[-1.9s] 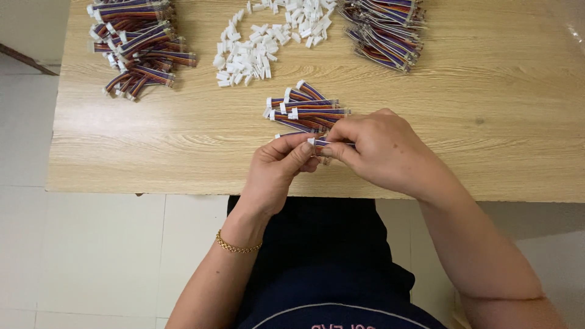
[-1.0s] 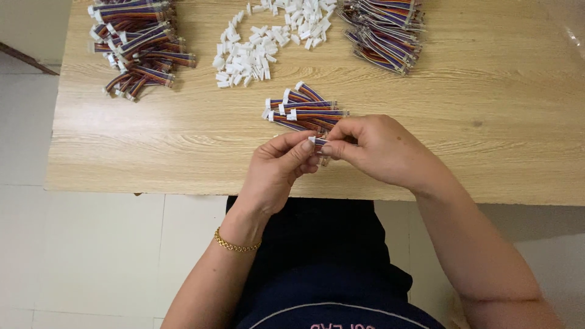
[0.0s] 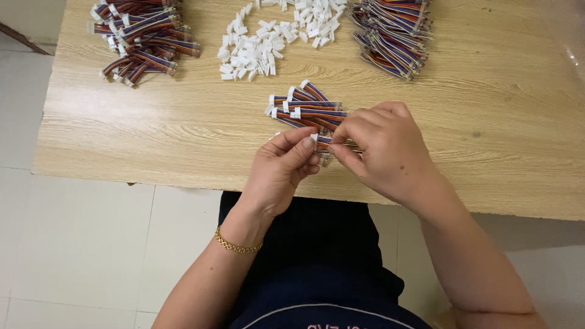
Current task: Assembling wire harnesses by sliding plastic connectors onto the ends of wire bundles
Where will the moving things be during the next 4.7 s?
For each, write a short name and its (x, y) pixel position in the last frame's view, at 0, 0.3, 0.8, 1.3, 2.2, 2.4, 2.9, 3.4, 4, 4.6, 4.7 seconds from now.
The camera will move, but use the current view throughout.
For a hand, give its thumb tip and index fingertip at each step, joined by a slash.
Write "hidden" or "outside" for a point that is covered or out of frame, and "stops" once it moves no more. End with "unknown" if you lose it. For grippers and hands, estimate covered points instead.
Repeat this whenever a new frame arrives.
multicolored wire harness with white connector: (345, 145) (344, 146) (345, 146) (348, 144) (327, 144) (326, 146) (344, 130) (344, 138) (349, 145) (341, 150) (342, 154)
left hand: (311, 141)/(313, 131) (311, 140)/(313, 130) (312, 139)/(315, 129) (314, 140)/(315, 130) (319, 147)/(319, 138) (322, 147)/(322, 139) (309, 126)/(313, 120) (307, 136)/(310, 128) (313, 141)/(317, 131) (317, 141)/(321, 133) (320, 141)/(323, 135)
right hand: (332, 146)/(341, 144) (334, 145)/(340, 144) (330, 144)/(342, 145) (331, 146)/(332, 143) (326, 144)/(332, 151) (326, 144)/(336, 153) (354, 132)/(351, 127) (326, 138)/(337, 135) (334, 140)/(343, 145) (341, 149)/(332, 150) (345, 151)/(335, 149)

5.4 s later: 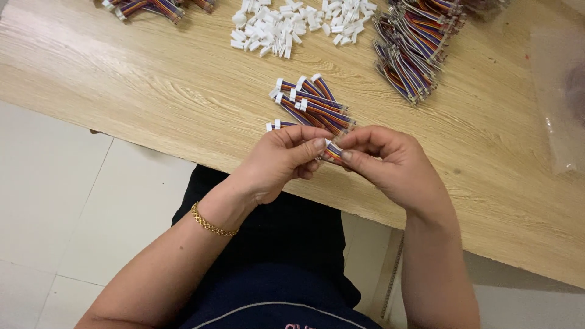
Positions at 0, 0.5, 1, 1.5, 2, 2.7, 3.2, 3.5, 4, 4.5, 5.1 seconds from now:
multicolored wire harness with white connector: (340, 156) (344, 159) (360, 137) (354, 134) (353, 135) (357, 144) (360, 147) (359, 148) (349, 140) stops
left hand: (323, 143)/(328, 139) (326, 146)/(333, 140) (307, 114)/(321, 115) (315, 132)/(321, 137) (319, 134)/(319, 140) (332, 147)/(335, 147) (328, 143)/(330, 147) (323, 130)/(327, 125) (321, 134)/(327, 130) stops
right hand: (343, 156)/(339, 147) (347, 158)/(344, 139) (368, 147)/(372, 128) (364, 143)/(372, 119) (364, 144)/(376, 118) (344, 147)/(346, 147) (340, 143)/(342, 148) (343, 144)/(346, 150) (343, 154)/(344, 164) (347, 147)/(349, 154) (349, 145)/(353, 154)

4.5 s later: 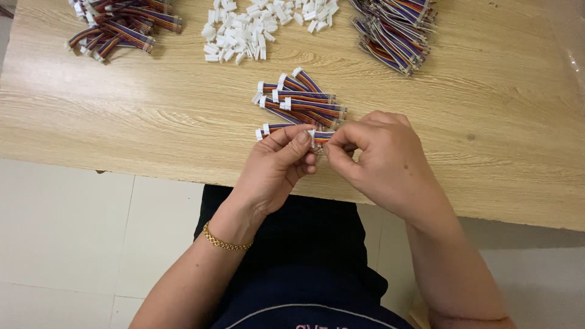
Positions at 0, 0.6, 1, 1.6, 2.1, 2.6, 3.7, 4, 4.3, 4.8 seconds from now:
left hand: (306, 138)/(314, 131) (307, 136)/(311, 129) (307, 132)/(312, 124) (306, 130)/(308, 122) (305, 135)/(309, 126) (307, 134)/(312, 125) (313, 137)/(314, 127) (319, 138)/(318, 129) (313, 132)/(314, 125) (312, 132)/(312, 126)
right hand: (331, 145)/(335, 151) (334, 142)/(340, 151) (334, 136)/(339, 147) (330, 137)/(339, 148) (333, 138)/(339, 149) (336, 139)/(340, 150) (334, 140)/(341, 149) (336, 140)/(341, 149) (331, 139)/(334, 142) (326, 134)/(332, 144)

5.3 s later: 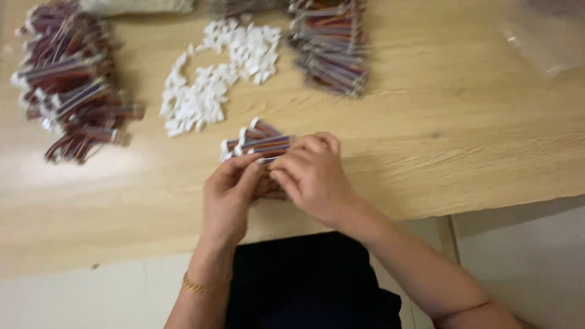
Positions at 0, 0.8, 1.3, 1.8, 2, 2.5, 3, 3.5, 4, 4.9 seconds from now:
multicolored wire bundle: hidden hidden hidden (323, 33) (334, 19) (288, 114) (293, 149) (288, 145) (288, 148) (292, 164)
left hand: (258, 165)/(260, 155) (237, 159)/(238, 147) (242, 164)/(242, 153) (244, 164)/(245, 151) (238, 160)/(237, 145) (266, 125)/(272, 109) (288, 158)/(295, 162) (286, 157)/(290, 162) (280, 159)/(285, 169) (268, 172)/(276, 173)
right hand: (272, 172)/(273, 171) (350, 63)/(352, 58) (354, 53)/(358, 50) (345, 42)/(345, 35) (364, 23)/(357, 19) (309, 94)/(299, 75) (297, 127)/(287, 114) (294, 139)/(280, 119) (298, 138)/(281, 116) (299, 159)/(309, 163)

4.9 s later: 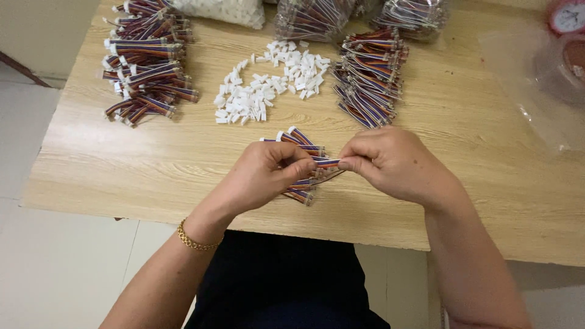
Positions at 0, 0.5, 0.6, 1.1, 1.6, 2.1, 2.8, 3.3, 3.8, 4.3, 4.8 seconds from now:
multicolored wire bundle: (329, 164) (323, 158) (324, 154) (321, 155) (322, 151) (315, 146) (314, 143) (315, 160) (318, 174) stops
small white plastic connector: hidden hidden hidden hidden hidden hidden hidden (291, 154) (297, 169) (301, 170) (303, 170)
left hand: (309, 165)/(313, 169) (310, 159)/(316, 161) (306, 161)/(311, 162) (306, 157)/(311, 157) (313, 147)/(315, 144) (281, 129)/(280, 121) (251, 117)/(247, 114) (282, 154)/(291, 148) (292, 168)/(298, 158) (297, 170)/(304, 160) (298, 168)/(307, 158)
right hand: (337, 160)/(343, 167) (323, 156)/(325, 165) (325, 153)/(327, 161) (318, 153)/(317, 160) (318, 149)/(317, 153) (313, 146)/(311, 150) (312, 143)/(311, 149) (315, 162)/(315, 167) (320, 175)/(320, 183) stops

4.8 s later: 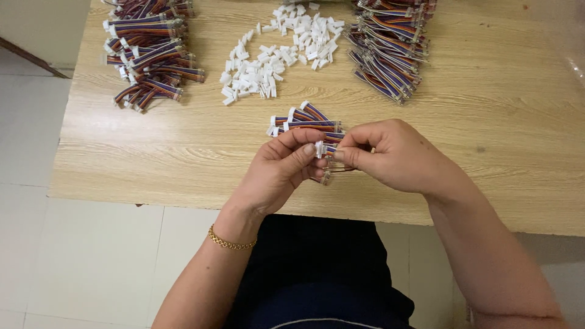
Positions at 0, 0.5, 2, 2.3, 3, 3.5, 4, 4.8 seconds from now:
left hand: (314, 147)/(324, 136) (314, 149)/(322, 139) (325, 149)/(329, 138) (328, 150)/(332, 139) stops
right hand: (342, 154)/(339, 162) (344, 154)/(342, 163) (347, 149)/(351, 157) (346, 148)/(348, 157) (344, 148)/(342, 157) (343, 148)/(342, 155) (339, 148)/(346, 153) (343, 148)/(336, 151)

